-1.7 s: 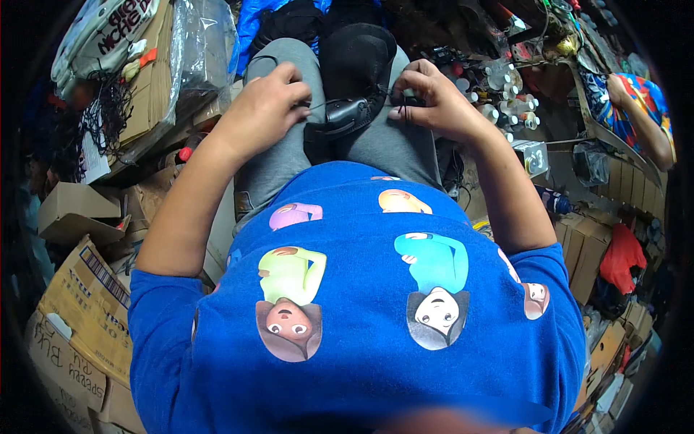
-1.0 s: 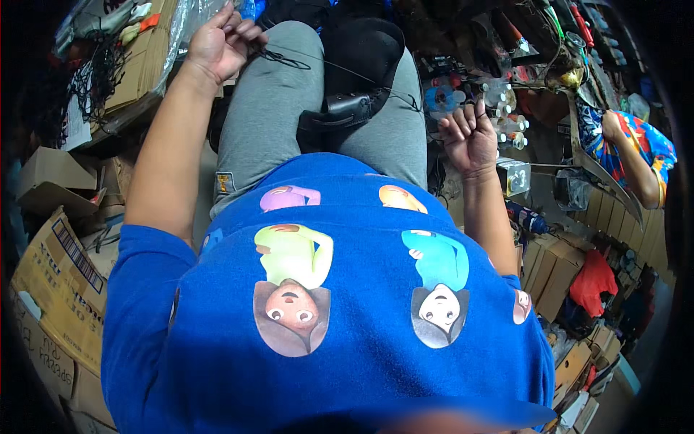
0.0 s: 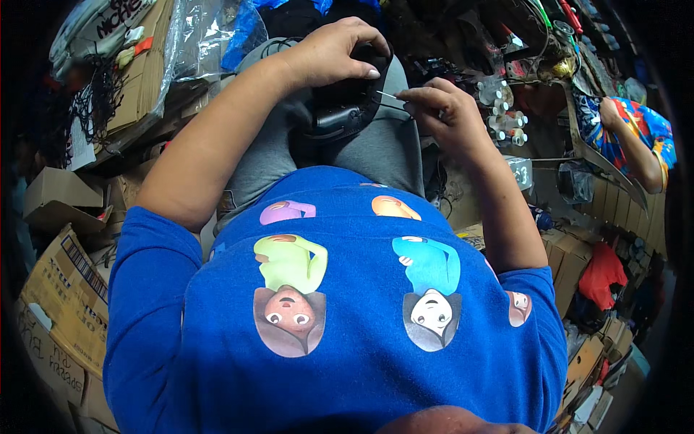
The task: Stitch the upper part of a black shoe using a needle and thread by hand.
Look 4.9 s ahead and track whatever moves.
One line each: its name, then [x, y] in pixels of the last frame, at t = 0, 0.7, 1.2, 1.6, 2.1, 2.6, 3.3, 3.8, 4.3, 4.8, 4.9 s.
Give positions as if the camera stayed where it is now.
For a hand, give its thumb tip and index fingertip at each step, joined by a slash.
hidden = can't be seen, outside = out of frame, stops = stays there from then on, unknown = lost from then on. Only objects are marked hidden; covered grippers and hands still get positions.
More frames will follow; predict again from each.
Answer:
black thread: [280, 47] [280, 47] [280, 47] [280, 47] [280, 47] [269, 51] [280, 47] [280, 48] [280, 51] [281, 49] [370, 96]
sewing needle: [388, 95] [380, 91] [381, 90] [374, 92] [366, 86] [369, 88] [370, 90] [369, 91] [369, 89] [356, 85] [348, 85]
sewing needle: hidden hidden hidden hidden [330, 96] [356, 88] [359, 88] [358, 89] [370, 89] [381, 90] [382, 91]
left hand: [366, 69]/[383, 49] [363, 80]/[383, 63] [364, 81]/[386, 64] [361, 80]/[384, 62] [314, 97]/[330, 89] [335, 87]/[348, 77] [333, 87]/[348, 79] [334, 88]/[348, 82] [346, 84]/[358, 79] [342, 99]/[357, 84] [329, 83]/[341, 70]
right hand: [412, 112]/[401, 97] [401, 102]/[388, 89] [404, 100]/[390, 88] [386, 98]/[383, 88] [393, 120]/[377, 95] [409, 107]/[384, 92] [413, 101]/[384, 88] [416, 99]/[383, 89] [396, 100]/[377, 88] [384, 103]/[376, 86] [384, 102]/[377, 86]

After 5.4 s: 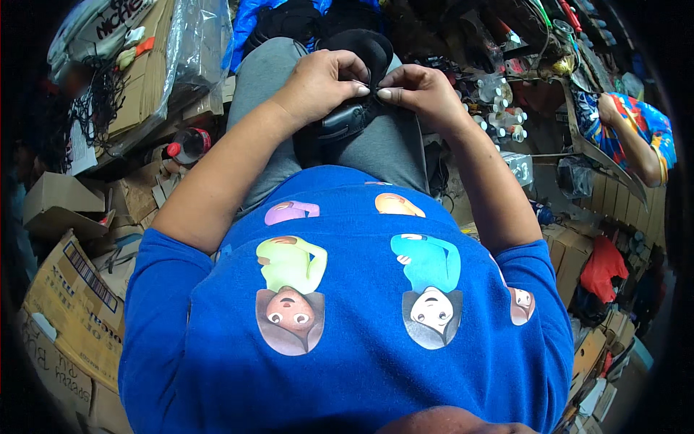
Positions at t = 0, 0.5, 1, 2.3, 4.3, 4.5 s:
black shoe upper: [356, 102] [365, 89] [365, 86] [346, 83] [345, 92] [355, 85]
black thread: [375, 95] [382, 97] [397, 94] [339, 85] [279, 105] [394, 107]
left hand: [362, 92]/[363, 85] [351, 86]/[351, 80] [351, 84]/[353, 77] unknown
right hand: [382, 94]/[382, 87] [395, 108]/[398, 101] [428, 78]/[430, 70] [540, 192]/[544, 188] [387, 94]/[380, 88] [398, 83]/[399, 81]

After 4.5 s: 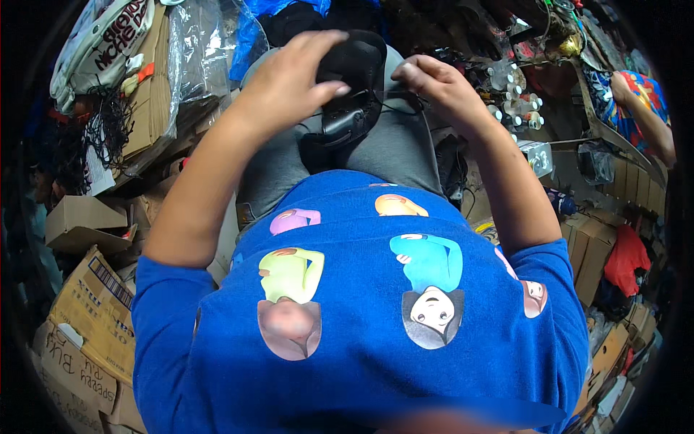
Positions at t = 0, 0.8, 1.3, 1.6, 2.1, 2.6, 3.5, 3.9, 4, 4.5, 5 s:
black shoe upper: [354, 92] [354, 92] [362, 78] [366, 78] [356, 85] [358, 97] [351, 95] stops
black thread: [397, 106] [346, 85] [292, 100] [292, 100] [292, 100] [292, 100] [292, 100] [292, 100] [292, 100] hidden hidden
sewing needle: hidden hidden hidden hidden hidden [408, 84] [389, 90] [390, 88] [386, 88] [376, 92] [366, 87]
left hand: [337, 88]/[339, 42] [237, 42]/[233, 70] [350, 144]/[346, 113] [323, 123]/[326, 97] [348, 134]/[340, 108] [381, 67]/[379, 44] [361, 74]/[384, 64] [369, 73]/[385, 55] [366, 81]/[386, 61] [312, 94]/[318, 70] [296, 99]/[318, 86]
right hand: [395, 82]/[396, 79] [467, 64]/[470, 96] [384, 66]/[383, 34] [387, 60]/[399, 62] [380, 67]/[392, 49] [427, 102]/[440, 108] [411, 93]/[399, 83] [411, 92]/[394, 83] [410, 93]/[393, 84] [401, 97]/[390, 86] [400, 117]/[378, 95]

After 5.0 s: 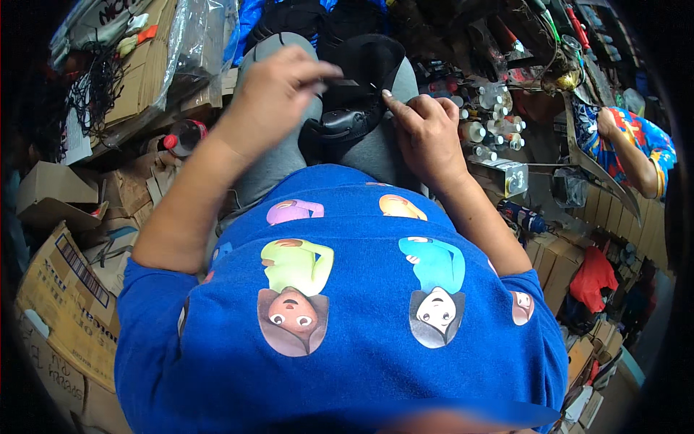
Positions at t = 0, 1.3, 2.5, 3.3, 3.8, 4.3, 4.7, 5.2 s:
black shoe upper: [356, 91] [360, 98] [377, 95] [362, 91] [362, 91] [362, 91] [362, 91] [361, 99]
black thread: hidden [274, 50] [396, 108] [387, 89] [282, 64] [346, 73] [355, 85] [397, 90]
left hand: [305, 87]/[331, 78] [353, 91]/[368, 84] [370, 90]/[363, 93] [298, 91]/[313, 85] [337, 117]/[334, 118] unknown
right hand: [402, 122]/[386, 97] [407, 104]/[387, 91] [405, 128]/[411, 117] [428, 93]/[425, 89] [427, 83]/[415, 87] [529, 161]/[532, 148] [407, 96]/[416, 103] [412, 89]/[405, 79]

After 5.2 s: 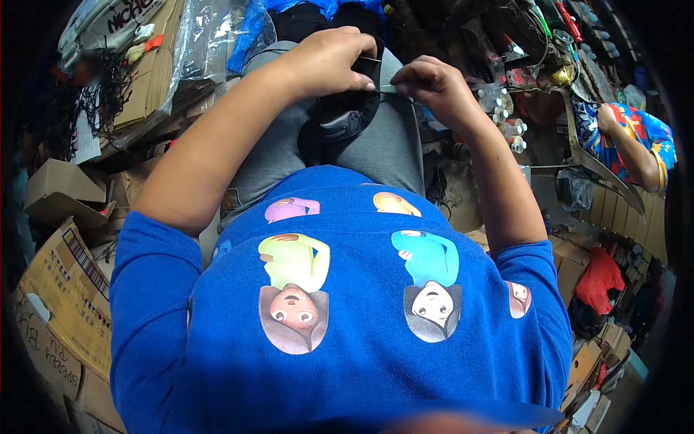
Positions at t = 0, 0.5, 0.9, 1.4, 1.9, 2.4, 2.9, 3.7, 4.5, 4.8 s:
black shoe upper: [349, 100] [347, 95] [348, 97] [346, 93] [338, 87] [338, 87] [359, 80] [364, 87] [356, 88] [347, 100]
black thread: [387, 91] [378, 91] [373, 91] [369, 87] [373, 85] [350, 74] [223, 103] stops
left hand: [366, 80]/[370, 53] [364, 88]/[369, 78] [357, 91]/[372, 82] [351, 70]/[354, 45] [277, 7]/[286, 34] [249, 28]/[254, 33] [318, 112]/[333, 88] [315, 106]/[327, 103] [352, 144]/[338, 124] [369, 79]/[374, 56]
right hand: [404, 91]/[397, 81] [385, 97]/[384, 87] [395, 102]/[385, 97] [381, 88]/[379, 84] [451, 46]/[427, 51] [446, 107]/[448, 91] [380, 66]/[395, 69] [377, 80]/[391, 86] [377, 81]/[389, 68] [389, 115]/[397, 104]

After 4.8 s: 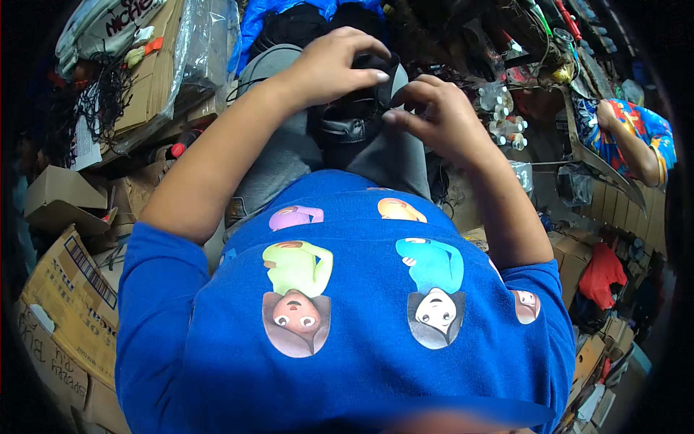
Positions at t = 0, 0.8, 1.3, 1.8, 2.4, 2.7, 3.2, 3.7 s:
black thread: [247, 85] [397, 109] [393, 106] [388, 110] [245, 84] stops
sewing needle: hidden [393, 97] [387, 96] [375, 98] [373, 95] [379, 99] stops
sewing needle: hidden hidden hidden hidden [353, 94] [368, 96] stops
left hand: [374, 80]/[379, 58] [374, 84]/[395, 74] [371, 92]/[396, 76] [341, 68]/[368, 43] [331, 99]/[340, 96] [344, 93]/[357, 87] [350, 99]/[361, 93] [344, 96]/[358, 90]
right hand: [396, 116]/[402, 105] [419, 108]/[406, 96] [415, 100]/[399, 92] [404, 110]/[392, 95] [405, 124]/[388, 102] [406, 105]/[388, 97] stops

